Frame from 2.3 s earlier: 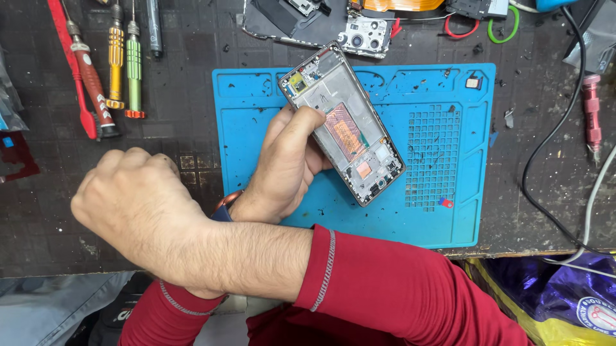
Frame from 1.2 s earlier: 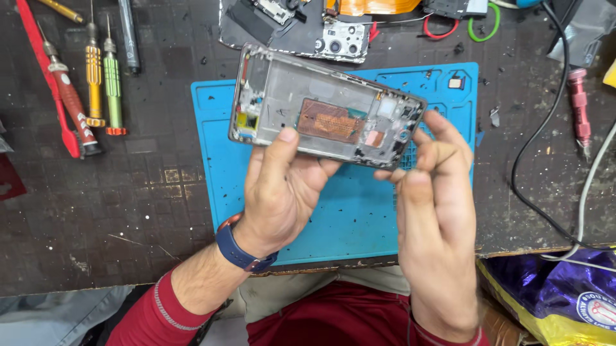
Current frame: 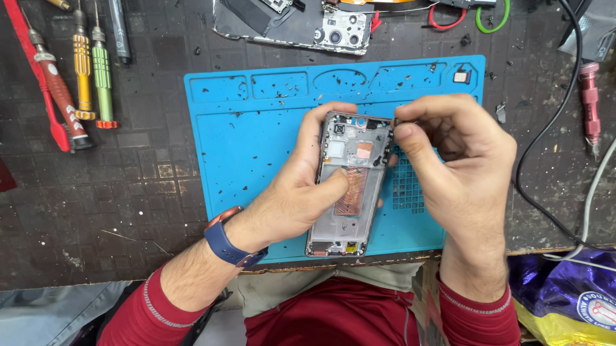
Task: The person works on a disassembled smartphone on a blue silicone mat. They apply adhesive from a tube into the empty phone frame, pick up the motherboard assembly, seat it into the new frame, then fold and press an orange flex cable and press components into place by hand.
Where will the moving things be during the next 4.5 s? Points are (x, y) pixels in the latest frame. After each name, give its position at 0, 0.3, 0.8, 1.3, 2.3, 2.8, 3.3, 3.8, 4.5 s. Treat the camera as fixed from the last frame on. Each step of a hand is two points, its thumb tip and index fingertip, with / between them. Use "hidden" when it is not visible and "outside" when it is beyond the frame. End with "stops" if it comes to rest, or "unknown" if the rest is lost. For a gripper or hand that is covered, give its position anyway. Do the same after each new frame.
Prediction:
empty phone frame with copper plate: (348, 185) (367, 182) (366, 177) (364, 181) (370, 177) (369, 176) (371, 174) (366, 174) (360, 178)
tiny black phone component: (397, 123) (418, 119) (416, 121) (417, 115) (421, 103) (398, 109) (392, 107) (386, 106) (381, 116)
left hand: (344, 176)/(355, 109) (367, 173)/(366, 104) (363, 166)/(372, 103) (375, 148)/(379, 108) (381, 135)/(384, 104) (379, 130)/(386, 97) (381, 123)/(387, 95) (376, 124)/(382, 94) (370, 127)/(376, 107)
right hand: (402, 124)/(409, 111) (424, 124)/(424, 105) (422, 123)/(433, 111) (424, 125)/(431, 114) (425, 111)/(436, 91) (402, 119)/(416, 101) (395, 118)/(404, 91) (389, 116)/(403, 101) (392, 119)/(407, 97)

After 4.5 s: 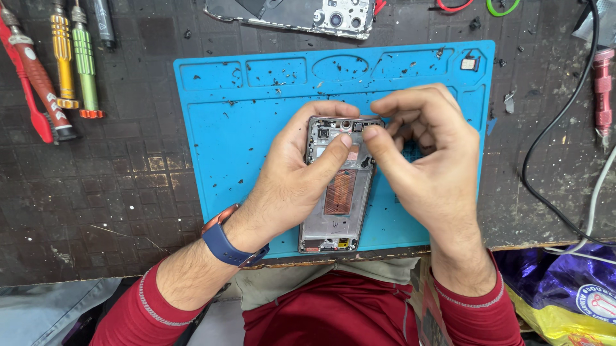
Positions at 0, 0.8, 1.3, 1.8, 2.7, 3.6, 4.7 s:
empty phone frame with copper plate: (339, 185) (335, 188) (334, 191) (328, 194) (349, 189) (341, 187) (342, 190)
tiny black phone component: (358, 127) (356, 134) (355, 137) (360, 143) (384, 176) (380, 182) hidden
left hand: (348, 138)/(354, 118) (346, 155)/(334, 125) (338, 157)/(325, 133) (340, 157)/(336, 134) (336, 207)/(348, 160) (326, 207)/(346, 161) (324, 206)/(344, 160)
right hand: (369, 130)/(382, 110) (359, 134)/(367, 124) (370, 132)/(366, 126) (371, 141)/(365, 130) (393, 178)/(394, 166) (393, 178)/(394, 171) (391, 186)/(382, 178)

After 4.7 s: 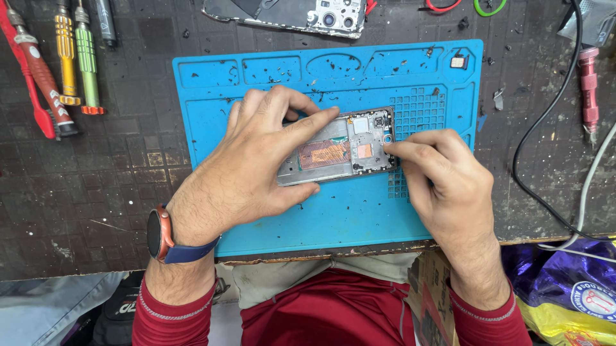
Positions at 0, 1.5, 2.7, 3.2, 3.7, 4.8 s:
left hand: (307, 189)/(334, 111) (309, 194)/(339, 117) (320, 199)/(334, 120) unknown
right hand: (408, 158)/(393, 142) (408, 164)/(392, 153) (542, 3)/outside (519, 49)/(512, 38) (583, 101)/(578, 85) (494, 33)/(504, 7)

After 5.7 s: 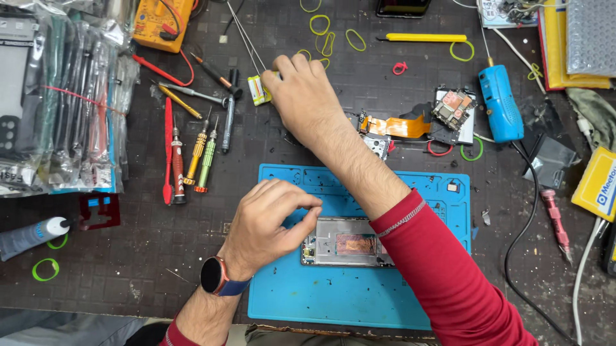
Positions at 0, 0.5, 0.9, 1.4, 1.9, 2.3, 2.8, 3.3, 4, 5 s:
small yellow glue tube: (260, 89) (288, 108) (358, 217) (384, 252) (401, 284) (489, 292) (450, 282) (445, 286) (446, 277) (397, 252)
blue glue cap: hidden hidden (320, 225) (350, 248) (364, 272) (324, 238) (319, 240) (337, 242) (338, 241) (345, 244)
left hand: (315, 210)/(311, 205) (313, 210)/(307, 198) (335, 227)/(322, 204) (356, 257)/(339, 242) (366, 282)/(348, 265) (336, 242)/(317, 232) (323, 238)/(315, 234) (336, 246)/(336, 235) (345, 246)/(342, 233) (347, 251)/(351, 233)
right hand: (281, 94)/(269, 76) (292, 110)/(288, 98) (348, 222)/(351, 205) (375, 251)/(372, 237) (400, 277)/(403, 274) (490, 294)/(485, 284) (445, 283)/(444, 271) (440, 285)/(442, 272) (450, 283)/(457, 277) (402, 248)/(416, 241)

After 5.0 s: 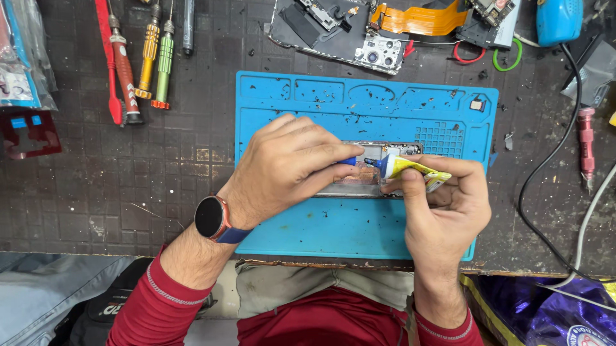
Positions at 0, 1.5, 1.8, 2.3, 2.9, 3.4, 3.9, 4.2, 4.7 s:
large black and silver glue tube: hidden hidden hidden (455, 215) (465, 208) (457, 204) stops
black glue cap: hidden hidden hidden (373, 226) (340, 186) (311, 150) hidden hidden hidden
right hand: (410, 169)/(427, 161) (526, 70)/(516, 68) (400, 247)/(396, 192) (512, 220)/(462, 190) (487, 220)/(469, 185) (465, 214)/(455, 181) (466, 215)/(455, 184) stops

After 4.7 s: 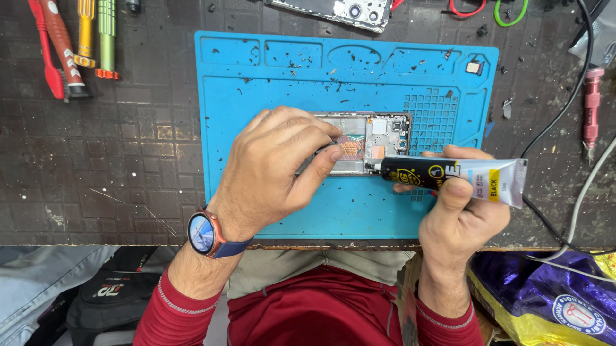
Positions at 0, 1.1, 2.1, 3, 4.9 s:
large black and silver glue tube: (449, 176) (448, 156) (445, 153) (424, 164) hidden
black glue cap: hidden (332, 154) (333, 154) (339, 167) hidden
left hand: (337, 152)/(331, 142) (336, 157)/(335, 148) (335, 158)/(332, 147) (339, 172)/(342, 150) (324, 181)/(312, 163)
right hand: (458, 188)/(446, 157) (490, 169)/(447, 136) (489, 161)/(445, 131) (440, 179)/(416, 142) unknown

